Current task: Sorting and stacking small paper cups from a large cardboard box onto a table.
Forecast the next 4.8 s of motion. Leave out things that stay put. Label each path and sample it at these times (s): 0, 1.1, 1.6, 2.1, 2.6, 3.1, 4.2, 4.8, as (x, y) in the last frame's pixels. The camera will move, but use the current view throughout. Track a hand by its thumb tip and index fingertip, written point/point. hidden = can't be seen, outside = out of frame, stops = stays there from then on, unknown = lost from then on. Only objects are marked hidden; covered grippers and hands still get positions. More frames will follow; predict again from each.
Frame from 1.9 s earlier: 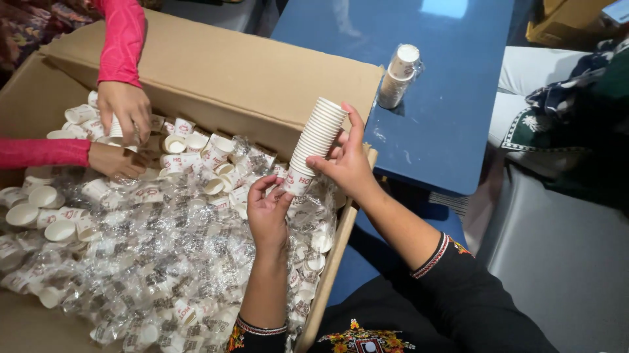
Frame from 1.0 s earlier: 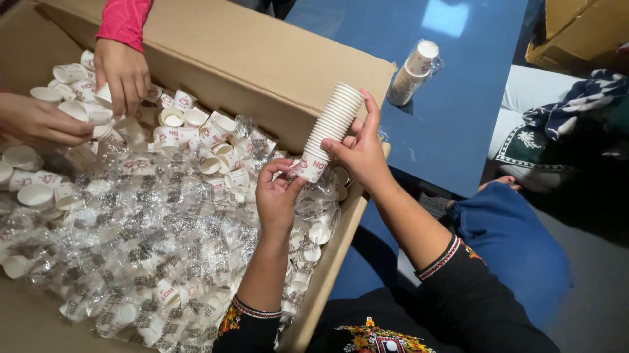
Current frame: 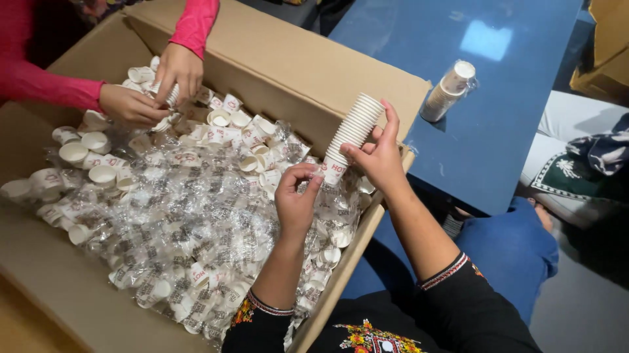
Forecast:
tall stack of paper cups with clear plastic sleeve: (351, 138) (353, 142) (359, 140) (355, 138) (338, 151) (313, 172) (316, 173) (315, 180)
left hand: (319, 178)/(313, 175) (327, 184)/(318, 176) (323, 179)/(319, 165) (324, 181)/(323, 170) (331, 188)/(320, 161) (316, 185)/(298, 153) (315, 181)/(297, 151) (310, 179)/(302, 155)
right hand: (346, 144)/(385, 101) (348, 152)/(387, 108) (352, 151)/(394, 107) (349, 154)/(388, 106) (337, 177)/(361, 117) (331, 194)/(323, 160) (333, 179)/(338, 171) (330, 186)/(332, 178)

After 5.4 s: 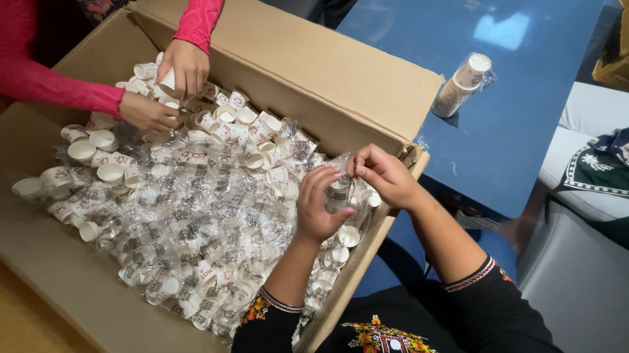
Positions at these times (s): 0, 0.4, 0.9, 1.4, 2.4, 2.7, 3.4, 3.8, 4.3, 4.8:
tall stack of paper cups with clear plastic sleeve: (340, 190) (349, 210) (343, 214) (354, 174) (399, 151) (522, 136) (479, 110) (502, 106) stops
left hand: (358, 205)/(338, 175) (337, 179)/(333, 187) (325, 174)/(328, 168) (351, 225)/(326, 185) (376, 206)/(340, 165) (413, 253)/(415, 230) (400, 249)/(413, 221) (380, 227)/(384, 208) (331, 215)/(326, 211) (337, 176)/(334, 172)
right hand: (358, 171)/(358, 167) (352, 184)/(346, 161) (340, 210)/(347, 198) (382, 141)/(369, 146) (379, 181)/(392, 137) (495, 153)/(530, 118) (457, 127)/(502, 100) (423, 167)/(437, 147) (319, 170)/(313, 157) (341, 177)/(340, 166)

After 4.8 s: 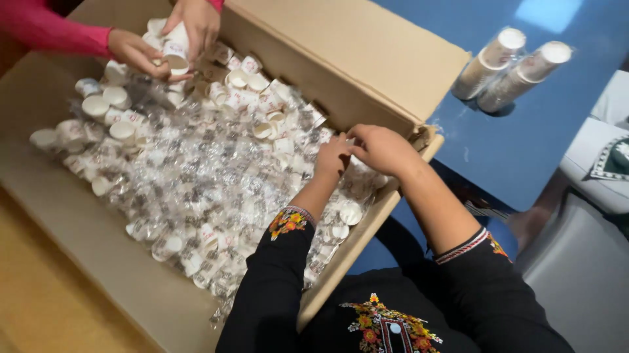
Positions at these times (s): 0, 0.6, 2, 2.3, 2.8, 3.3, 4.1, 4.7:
short stack of white paper cups: hidden (358, 145) (360, 129) (359, 138) (354, 149) (358, 137) (355, 147) (356, 155)
white paper cup with red print: hidden hidden (332, 177) (324, 149) (340, 150) hidden hidden hidden
white paper cup with red print: hidden hidden hidden hidden hidden hidden (326, 157) (345, 155)
left hand: (348, 147)/(346, 143) (347, 160)/(338, 157) (325, 166)/(328, 166) (315, 144)/(315, 135) (330, 146)/(332, 140) (314, 148)/(312, 133) (325, 169)/(319, 145) (338, 170)/(338, 139)
right hand: (352, 147)/(352, 136) (355, 156)/(353, 142) (357, 148)/(365, 125) (359, 153)/(361, 127) (353, 171)/(344, 140) (360, 154)/(360, 129) (358, 164)/(360, 136) (351, 171)/(350, 137)

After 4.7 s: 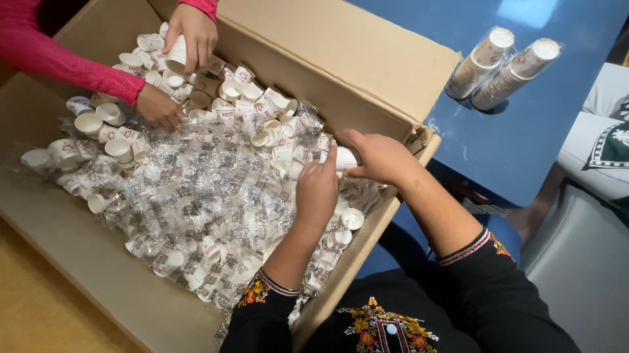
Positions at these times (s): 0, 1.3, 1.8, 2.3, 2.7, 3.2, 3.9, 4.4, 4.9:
short stack of white paper cups: (350, 158) (353, 163) (356, 147) (357, 148) (355, 153) (343, 159) (350, 147) stops
left hand: (333, 173)/(332, 143) (593, 342)/outside (314, 182)/(310, 170) (329, 184)/(325, 163) (325, 172)/(323, 170) (341, 164)/(338, 162) (296, 162)/(301, 152) (345, 239)/(352, 216) (325, 211)/(319, 197)
right hand: (346, 173)/(343, 140) (357, 180)/(350, 150) (357, 160)/(364, 130) (357, 165)/(364, 134) (356, 168)/(362, 138) (346, 176)/(336, 132) (351, 162)/(352, 134) stops

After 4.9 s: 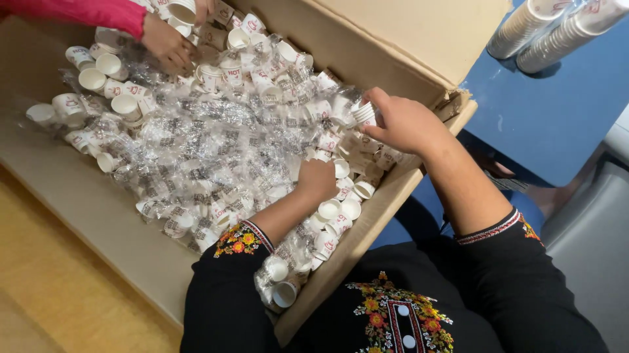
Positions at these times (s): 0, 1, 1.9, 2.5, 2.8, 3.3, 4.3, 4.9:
short stack of white paper cups: (366, 115) (364, 116) (359, 126) (355, 113) (361, 110) (356, 124) (360, 131) (363, 114)
white paper cup with red print: (338, 170) (337, 153) (349, 107) hidden hidden hidden hidden hidden
left hand: (334, 184)/(327, 169) (339, 161)/(334, 141) (344, 126)/(338, 97) (340, 128)/(336, 115) (344, 166)/(345, 165) (322, 126)/(317, 115) (326, 122)/(320, 114) (362, 134)/(348, 122)
right hand: (364, 130)/(368, 99) (364, 133)/(367, 102) (358, 146)/(355, 76) (360, 136)/(350, 97) (363, 128)/(360, 92) (364, 141)/(355, 101) (372, 147)/(353, 107) (370, 134)/(363, 94)

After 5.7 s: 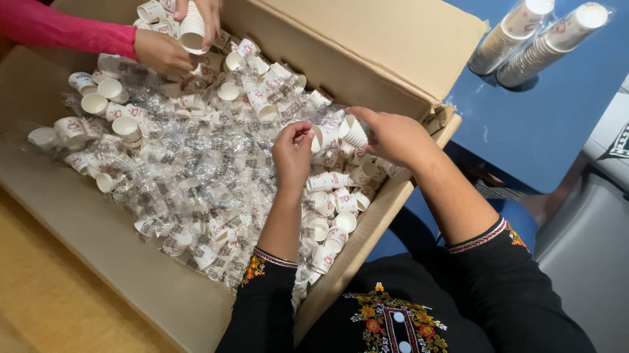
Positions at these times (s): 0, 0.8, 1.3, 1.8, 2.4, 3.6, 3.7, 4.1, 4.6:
short stack of white paper cups: (355, 131) (353, 123) (359, 114) (348, 141) (353, 126) (351, 151) (362, 147) (367, 141) (358, 140)
white paper cup with red print: hidden hidden (342, 150) (327, 122) hidden hidden hidden hidden hidden
left hand: (312, 134)/(310, 125) (362, 190)/(357, 182) (348, 159)/(341, 140) (323, 135)/(310, 120) (337, 141)/(336, 131) (346, 157)/(344, 145) (337, 144)/(337, 135) (358, 166)/(358, 164) (314, 146)/(304, 131)
right hand: (366, 151)/(351, 111) (362, 148)/(353, 96) (362, 142)/(359, 87) (359, 164)/(342, 115) (357, 154)/(353, 102) (361, 178)/(344, 137) (366, 178)/(357, 138) (364, 170)/(370, 122) (368, 165)/(361, 118)

